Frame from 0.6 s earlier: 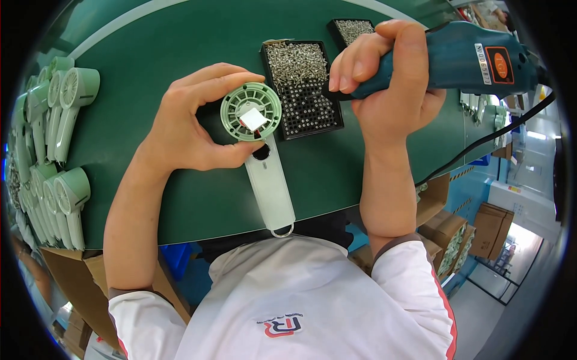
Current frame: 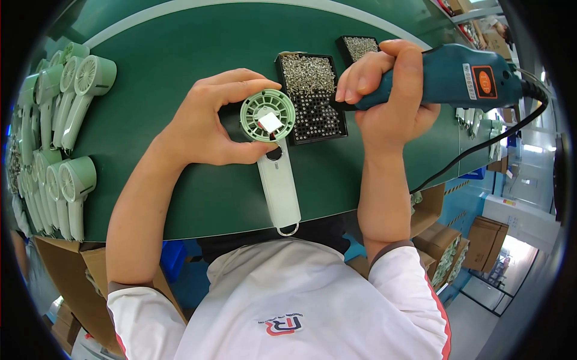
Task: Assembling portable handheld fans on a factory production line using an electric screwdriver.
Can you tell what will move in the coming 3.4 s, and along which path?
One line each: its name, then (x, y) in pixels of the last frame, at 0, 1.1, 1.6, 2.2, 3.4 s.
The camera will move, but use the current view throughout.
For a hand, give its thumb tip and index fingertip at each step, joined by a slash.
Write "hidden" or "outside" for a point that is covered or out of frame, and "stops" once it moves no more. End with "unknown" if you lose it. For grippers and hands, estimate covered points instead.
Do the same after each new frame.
teal electric screwdriver: (439, 77) (448, 96) (429, 82) (424, 70) (437, 76)
right hand: (410, 54)/(378, 41) (484, 83)/(405, 13) (378, 56)/(331, 36) (327, 50)/(317, 57) (414, 54)/(382, 40)

